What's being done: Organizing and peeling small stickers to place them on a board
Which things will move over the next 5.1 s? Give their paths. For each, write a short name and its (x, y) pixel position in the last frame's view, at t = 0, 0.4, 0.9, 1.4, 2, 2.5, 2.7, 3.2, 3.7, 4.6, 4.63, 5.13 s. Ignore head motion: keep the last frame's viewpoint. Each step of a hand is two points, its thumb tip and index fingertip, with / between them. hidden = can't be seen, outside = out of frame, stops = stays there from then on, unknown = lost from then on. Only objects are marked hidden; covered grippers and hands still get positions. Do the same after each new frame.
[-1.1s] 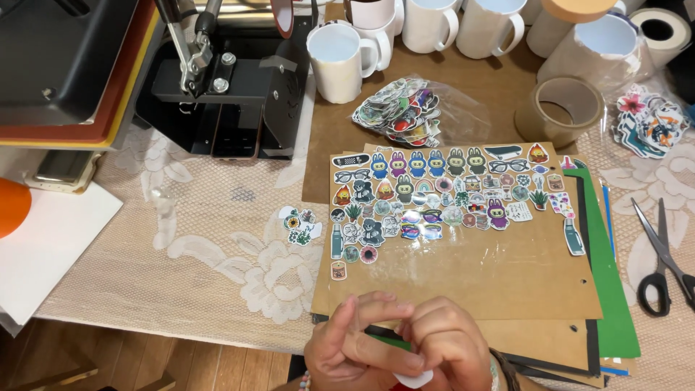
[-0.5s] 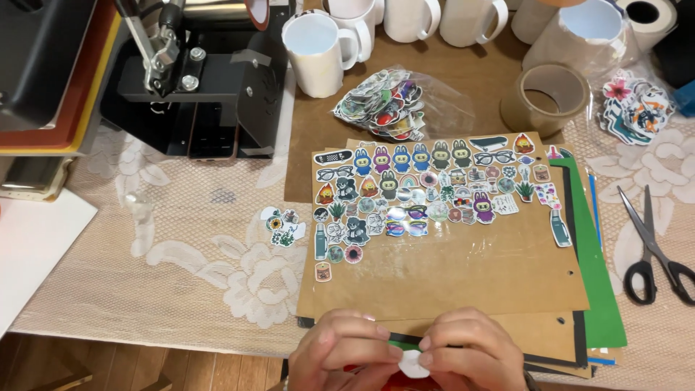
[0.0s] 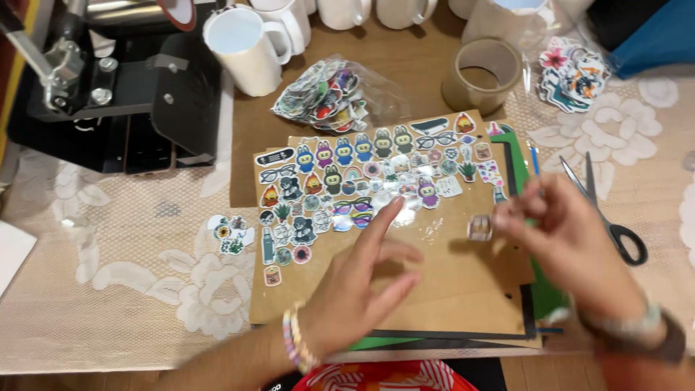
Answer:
small square jar sticker: (479, 227) (476, 195) (472, 194) (472, 195) (468, 195) stops
black-handled scissors: (597, 212) (597, 212) (597, 212) (597, 212) (597, 212) (590, 217) (596, 218) (447, 319) (444, 321) (438, 319) (437, 319) (432, 300)
left hand: (422, 281)/(399, 202) (450, 247)/(470, 171) (449, 249)/(471, 172) (456, 252)/(474, 175) (475, 276)/(485, 186) (436, 219)/(444, 184) (398, 232)/(406, 219) (385, 276)/(401, 260) (381, 273)/(397, 257) (375, 278)/(395, 258) (376, 277)/(394, 258) (366, 294)/(367, 265)
right hand: (496, 227)/(525, 215) (485, 186)/(503, 169) (478, 184)/(498, 166) (478, 182)/(498, 171) (569, 173)/(597, 165) (588, 251)/(600, 220) (587, 248)/(605, 238) (420, 356)/(440, 321) (419, 347)/(429, 317) (414, 342)/(426, 321) (414, 341)/(429, 323) (479, 308)/(439, 289)

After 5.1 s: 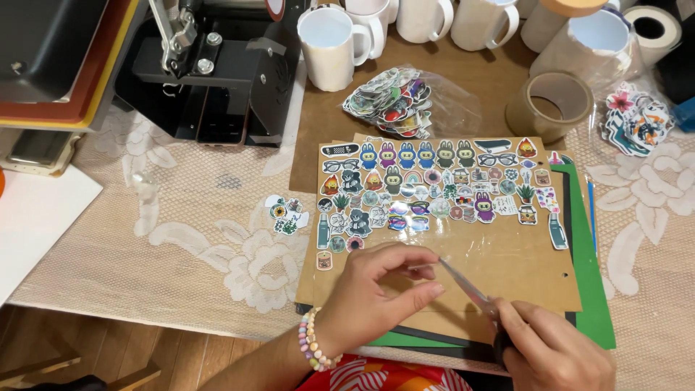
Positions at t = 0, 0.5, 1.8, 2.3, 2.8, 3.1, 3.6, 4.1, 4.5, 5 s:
black-handled scissors: (489, 307) (508, 306) (656, 239) (650, 244) hidden hidden hidden hidden hidden hidden
small dark green sticker with white back: hidden hidden hidden (298, 221) (298, 221) (299, 217) (269, 210) (330, 293) (364, 273) (344, 281)
left hand: (438, 288)/(440, 261) (414, 267)/(399, 205) (280, 241)/(293, 207) (262, 229)/(200, 186) (252, 238)/(179, 202) (250, 239)/(182, 211) (243, 236)/(176, 222) (260, 257)/(262, 218) (286, 260)/(226, 251) (259, 224)/(229, 183)
right hand: (535, 324)/(498, 298) (543, 309)/(519, 286) (647, 268)/(651, 248) (628, 254)/(651, 234) (318, 242)/(319, 243) (307, 232)/(316, 218) (279, 227)/(285, 233) (359, 314)/(341, 291) (378, 284)/(383, 274) (358, 287)/(356, 283)

